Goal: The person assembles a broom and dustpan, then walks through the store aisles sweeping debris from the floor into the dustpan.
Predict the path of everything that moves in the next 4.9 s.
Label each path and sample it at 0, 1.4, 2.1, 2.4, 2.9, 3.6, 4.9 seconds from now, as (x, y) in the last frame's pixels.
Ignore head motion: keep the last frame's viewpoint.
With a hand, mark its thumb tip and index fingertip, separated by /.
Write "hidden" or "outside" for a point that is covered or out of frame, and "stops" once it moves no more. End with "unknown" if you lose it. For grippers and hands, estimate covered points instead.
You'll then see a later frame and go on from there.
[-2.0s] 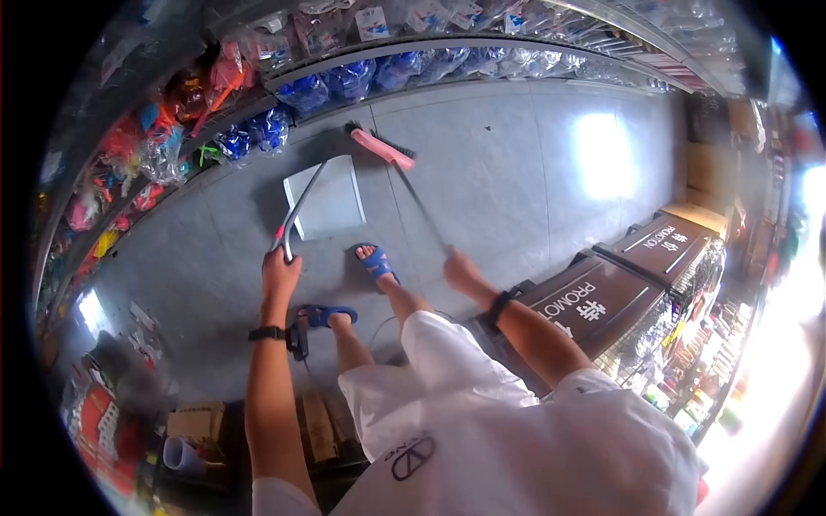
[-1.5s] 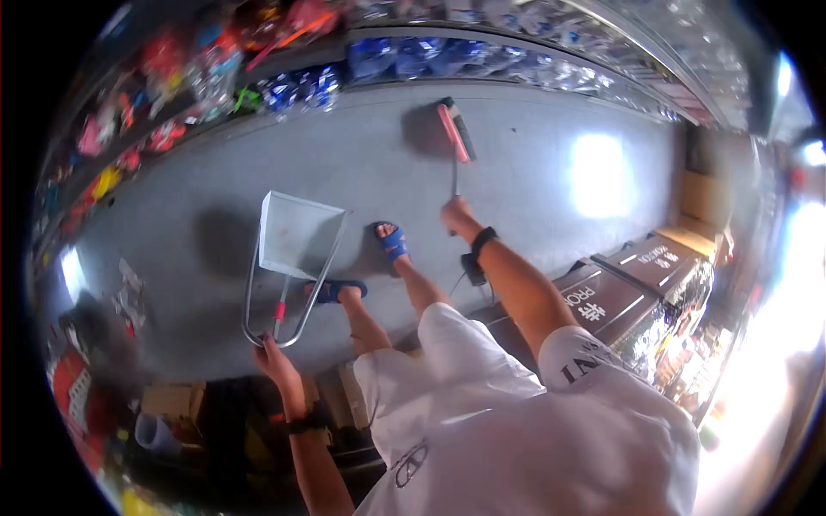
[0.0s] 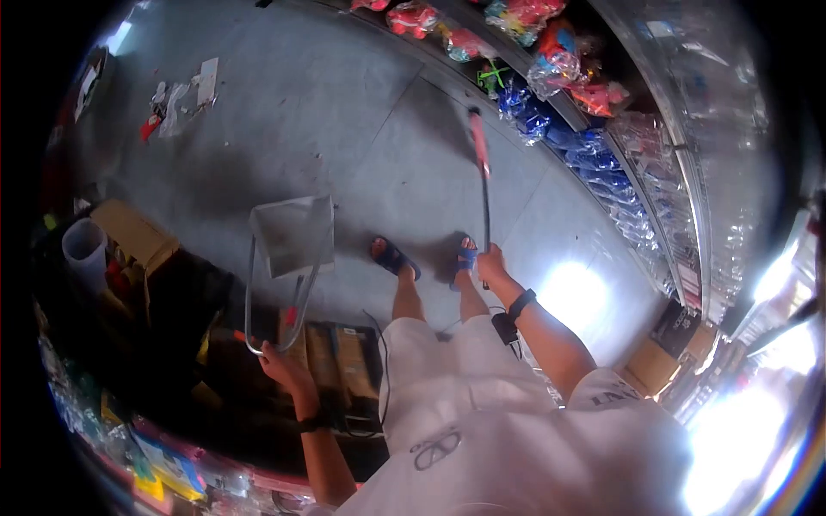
pink broom with metal handle: (480, 147) (348, 48) (266, 222) (374, 325) (266, 199) (262, 163) (270, 184)
long-handled metal dustpan: (293, 239) (221, 251) (370, 317) (438, 329) (456, 305) (366, 289) (344, 328)
left hand: (263, 345)/(266, 341) (285, 403)/(297, 395) (473, 388)/(472, 377) (536, 382)/(537, 367) (555, 368)/(558, 354) (496, 392)/(495, 379) (439, 409)/(445, 395)
right hand: (475, 250)/(476, 248) (330, 128)/(328, 131) (392, 130)/(402, 120) (385, 236)/(383, 231) (284, 99)/(286, 90) (256, 66)/(262, 62) (298, 46)/(293, 48)

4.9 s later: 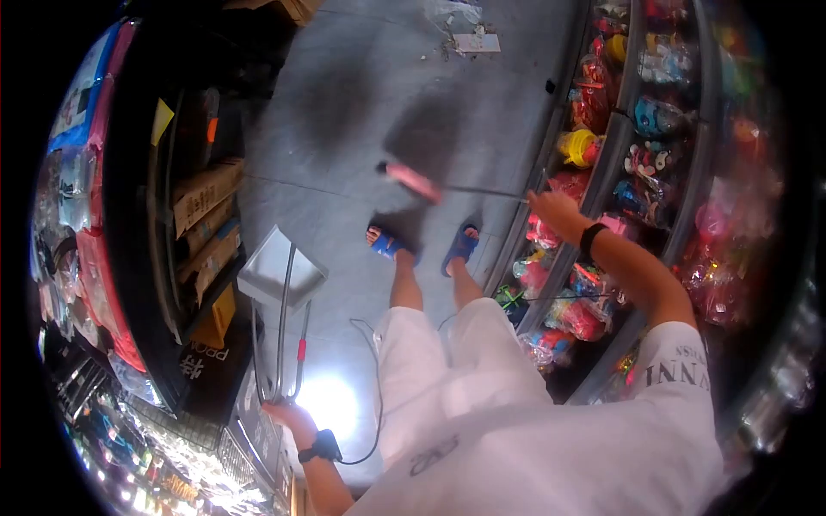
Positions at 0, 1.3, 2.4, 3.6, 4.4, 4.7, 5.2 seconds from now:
pink broom with metal handle: (414, 183) (317, 81) outside outside outside outside outside
long-handled metal dustpan: (280, 273) (303, 280) (308, 75) outside outside stops
left hand: (264, 400)/(271, 393) (304, 415)/(315, 409) (234, 178)/(229, 190) outside/(272, 5) outside outside outside
right hand: (543, 206)/(540, 199) (419, 90)/(426, 92) outside outside outside outside outside

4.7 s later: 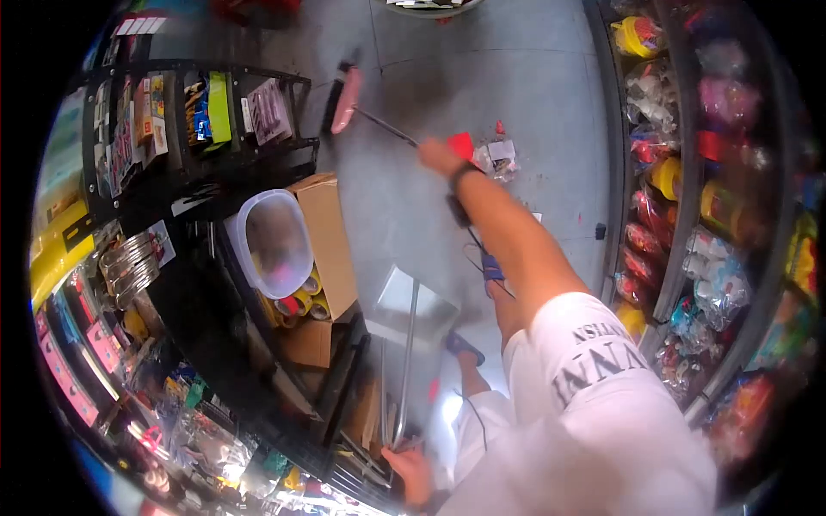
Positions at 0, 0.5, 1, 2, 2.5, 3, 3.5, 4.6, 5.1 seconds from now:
pink broom with metal handle: (346, 101) (472, 140) (540, 159) (439, 7) (545, 96) (617, 149) (629, 238) (591, 351) (582, 319)
long-handled metal dustpan: (410, 312) (418, 325) (423, 301) (442, 274) (444, 280) (477, 284) (483, 284) (438, 312) (446, 310)
small black block: (600, 231) (600, 231) (600, 231) (600, 231) (600, 231) (600, 231) (600, 231) (600, 231) (552, 251)
left hand: (384, 448)/(392, 440) (404, 442)/(386, 434) (364, 427)/(372, 419) (385, 419)/(387, 409) (400, 416)/(397, 408) (395, 408)/(410, 405) (372, 387)/(385, 382) (348, 371)/(360, 362) (357, 371)/(364, 363)
right hand: (427, 152)/(431, 154) (569, 257)/(567, 262) (569, 278)/(562, 291) (478, 72)/(476, 72) (575, 211)/(570, 222) (599, 256)/(591, 263) (589, 327)/(579, 327) (554, 406)/(549, 412) (540, 393)/(540, 390)

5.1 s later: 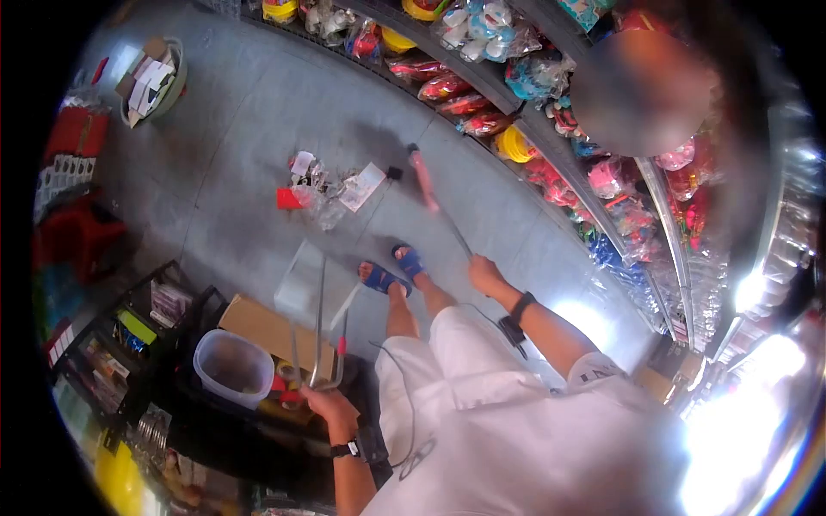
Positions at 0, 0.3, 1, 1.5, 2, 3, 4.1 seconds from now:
pink broom with metal handle: (426, 183) (484, 184) (486, 185) (452, 191) (412, 227) (312, 153) (241, 195)
long-handled metal dustpan: (318, 288) (319, 286) (337, 290) (341, 285) (324, 284) (317, 328) (424, 347)
left hand: (303, 383)/(311, 375) (305, 382)/(315, 372) (310, 379)/(319, 369) (306, 374)/(313, 366) (303, 379)/(312, 374) (360, 416)/(368, 404) (498, 394)/(501, 379)
right hand: (471, 264)/(473, 263) (494, 244)/(495, 246) (509, 276)/(511, 272) (491, 294)/(491, 288) (441, 306)/(440, 311) (402, 198)/(408, 198) (311, 178)/(312, 174)

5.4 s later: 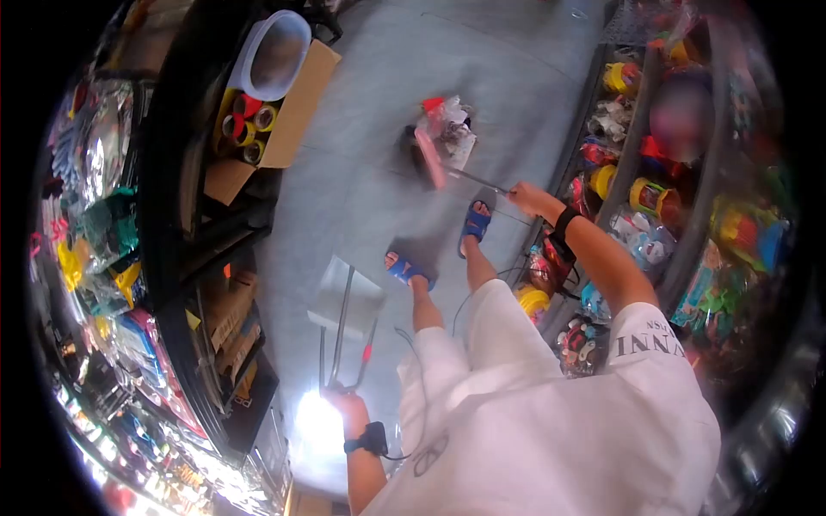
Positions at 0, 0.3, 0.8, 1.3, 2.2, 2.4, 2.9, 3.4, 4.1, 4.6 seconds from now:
pink broom with metal handle: (430, 157) (431, 189) (466, 151) (477, 85) (443, 141) (425, 165) (409, 159) (390, 176) (400, 94) (397, 185)
long-handled metal dustpan: (346, 299) (366, 279) (388, 212) (399, 188) (386, 206) (383, 209) (378, 215) (384, 221) stops
pile of paper and plastic scraps: (447, 129) (444, 131) (444, 131) (444, 131) (444, 131) (420, 153) (376, 192) (380, 214) (386, 217) (386, 217)
left hand: (322, 386)/(331, 387) (336, 369)/(339, 372) (341, 298)/(352, 301) (400, 236)/(387, 233) (409, 245)/(389, 240) (409, 247)/(390, 241) stops
right hand: (506, 203)/(513, 205) (526, 201)/(530, 199) (567, 168)/(570, 169) (546, 154)/(548, 154) (489, 218)/(493, 219) (474, 234)/(479, 239) (508, 224)/(511, 217) (477, 236)/(475, 222) (501, 151)/(499, 136) (487, 244)/(485, 229)

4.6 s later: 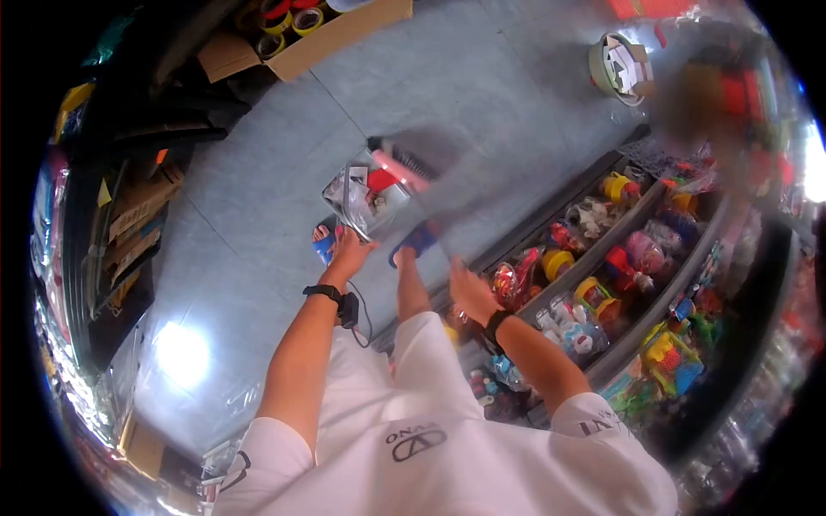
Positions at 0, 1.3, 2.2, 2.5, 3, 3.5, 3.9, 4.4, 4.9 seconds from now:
pink broom with metal handle: (401, 170) (358, 192) (343, 242) (364, 224) (337, 199) (353, 173) (388, 206) (314, 225) (290, 168)
long-handled metal dustpan: (366, 196) (330, 213) (332, 218) (317, 225) (310, 239) (304, 242) (294, 247) (281, 250) (269, 251)
pile of paper and plastic scraps: (363, 193) (323, 212) (316, 223) (308, 230) (309, 238) (300, 244) (290, 245) (277, 252) (267, 254)
left hand: (374, 244)/(354, 227) (353, 262)/(333, 250) (339, 275)/(321, 256) (335, 279)/(315, 264) (331, 285)/(313, 270) (327, 288)/(308, 274) (308, 296)/(293, 279) (304, 295)/(289, 279) (292, 292)/(275, 279)
right hand: (458, 275)/(461, 259) (473, 305)/(475, 288) (444, 317)/(440, 300) (470, 322)/(467, 301) (407, 297)/(408, 278) (444, 306)/(450, 283) (408, 315)/(415, 301) (379, 343)/(382, 335) (356, 260)/(360, 244)

